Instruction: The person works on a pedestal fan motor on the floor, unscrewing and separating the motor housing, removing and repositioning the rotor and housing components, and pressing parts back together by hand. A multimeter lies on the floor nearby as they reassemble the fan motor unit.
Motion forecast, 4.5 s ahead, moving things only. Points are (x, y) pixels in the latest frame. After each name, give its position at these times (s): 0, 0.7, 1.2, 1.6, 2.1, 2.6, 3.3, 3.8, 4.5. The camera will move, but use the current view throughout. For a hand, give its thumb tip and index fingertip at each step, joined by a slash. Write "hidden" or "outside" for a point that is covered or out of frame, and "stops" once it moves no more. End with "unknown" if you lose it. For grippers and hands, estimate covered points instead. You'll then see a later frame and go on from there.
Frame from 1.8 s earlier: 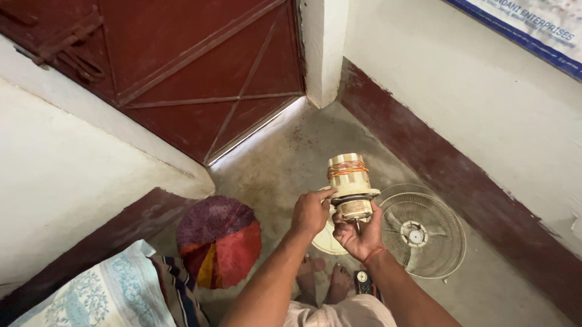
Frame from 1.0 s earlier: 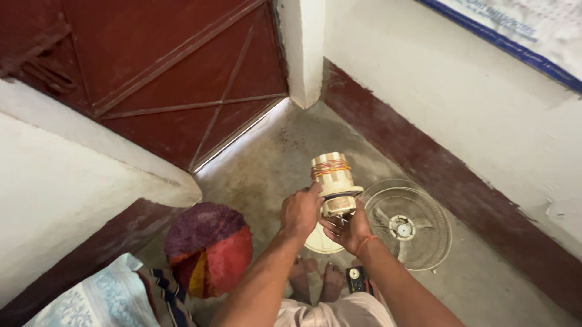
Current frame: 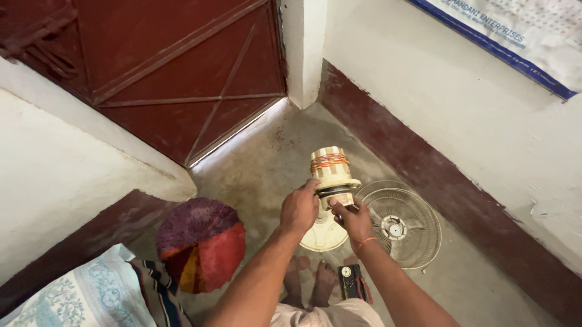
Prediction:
metal motor end cap with black ring and shaft: (338, 198) (338, 201) (337, 200) (337, 202) (336, 196) (337, 200) (335, 211) (335, 195) (337, 199)
left hand: (316, 198)/(317, 182) (313, 214)/(302, 191) (322, 211)/(313, 196) (327, 209)/(321, 191) (327, 220)/(311, 191) (328, 220)/(315, 203) (327, 212)/(317, 205) (323, 208)/(320, 198) (321, 201)/(315, 183)
right hand: (332, 202)/(336, 200) (339, 205)/(351, 202) (339, 198)/(340, 199) (329, 206)/(335, 201) (330, 197)/(334, 195) (328, 201)/(332, 195) (333, 212)/(342, 204) (330, 196)/(333, 196) (331, 200)/(341, 196)

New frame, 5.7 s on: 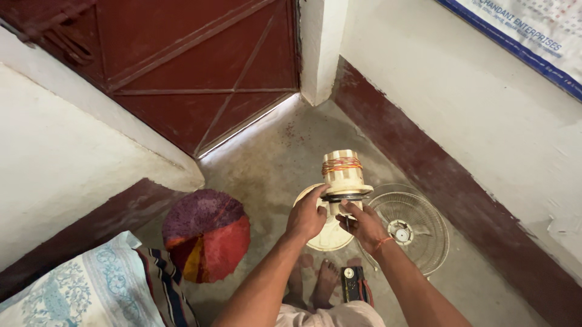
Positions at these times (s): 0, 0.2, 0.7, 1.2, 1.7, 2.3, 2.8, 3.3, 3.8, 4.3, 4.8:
left hand: (321, 208)/(325, 184) (320, 209)/(316, 186) (320, 209)/(321, 182) (318, 203)/(330, 185) (316, 203)/(329, 183) (325, 203)/(327, 183) (324, 206)/(321, 185) (324, 206)/(322, 184) (317, 208)/(322, 186) (331, 203)/(329, 181) (335, 194)/(334, 184)
right hand: (346, 203)/(345, 202) (346, 204)/(345, 203) (345, 211)/(345, 207) (352, 201)/(349, 203) (346, 197)/(344, 200) (344, 203)/(345, 201) (344, 208)/(346, 203) (342, 216)/(342, 208) (343, 202)/(349, 199) stops

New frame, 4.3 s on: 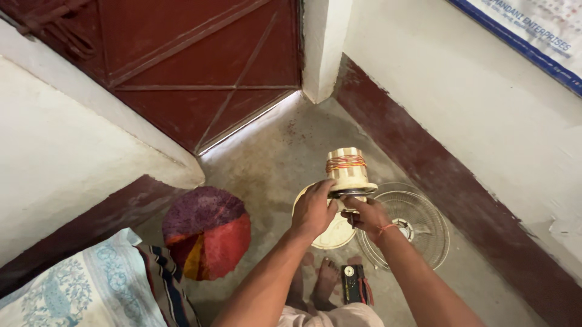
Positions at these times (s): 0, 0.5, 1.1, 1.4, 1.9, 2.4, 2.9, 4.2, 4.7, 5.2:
left hand: (334, 202)/(333, 180) (339, 193)/(337, 183) (338, 194)/(336, 184) (338, 194)/(337, 184) (336, 196)/(335, 184) (343, 192)/(337, 183) (339, 195)/(339, 185) (328, 209)/(319, 199) (330, 211)/(321, 201) (330, 212)/(322, 203)
right hand: (347, 199)/(346, 199) (348, 197)/(345, 197) (384, 196)/(366, 199) (362, 215)/(358, 214) (345, 211)/(342, 214) (345, 214)/(343, 213) (353, 201)/(350, 201) (351, 198)/(352, 201) (351, 200)/(350, 200) (349, 206)/(352, 203)

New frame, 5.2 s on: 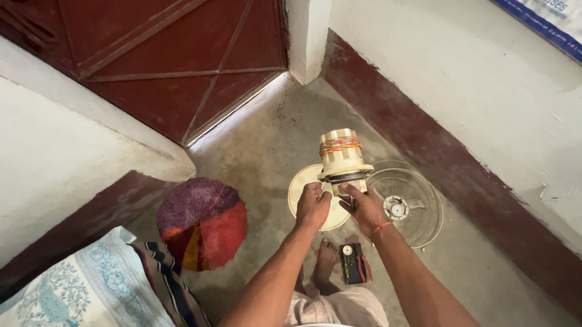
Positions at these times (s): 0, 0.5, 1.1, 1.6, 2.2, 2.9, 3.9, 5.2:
left hand: (327, 193)/(318, 185) (331, 194)/(320, 186) (334, 194)/(323, 189) (330, 184)/(328, 189) (333, 183)/(328, 188) (328, 185)/(333, 193) (330, 183)/(336, 195) (293, 183)/(318, 186)
right hand: (345, 185)/(348, 182) (345, 189)/(347, 184) (347, 191)/(348, 184) (348, 189)/(351, 181) (351, 190)/(353, 183) (354, 187)/(353, 183) (364, 177)/(360, 174) (413, 171)/(392, 170)

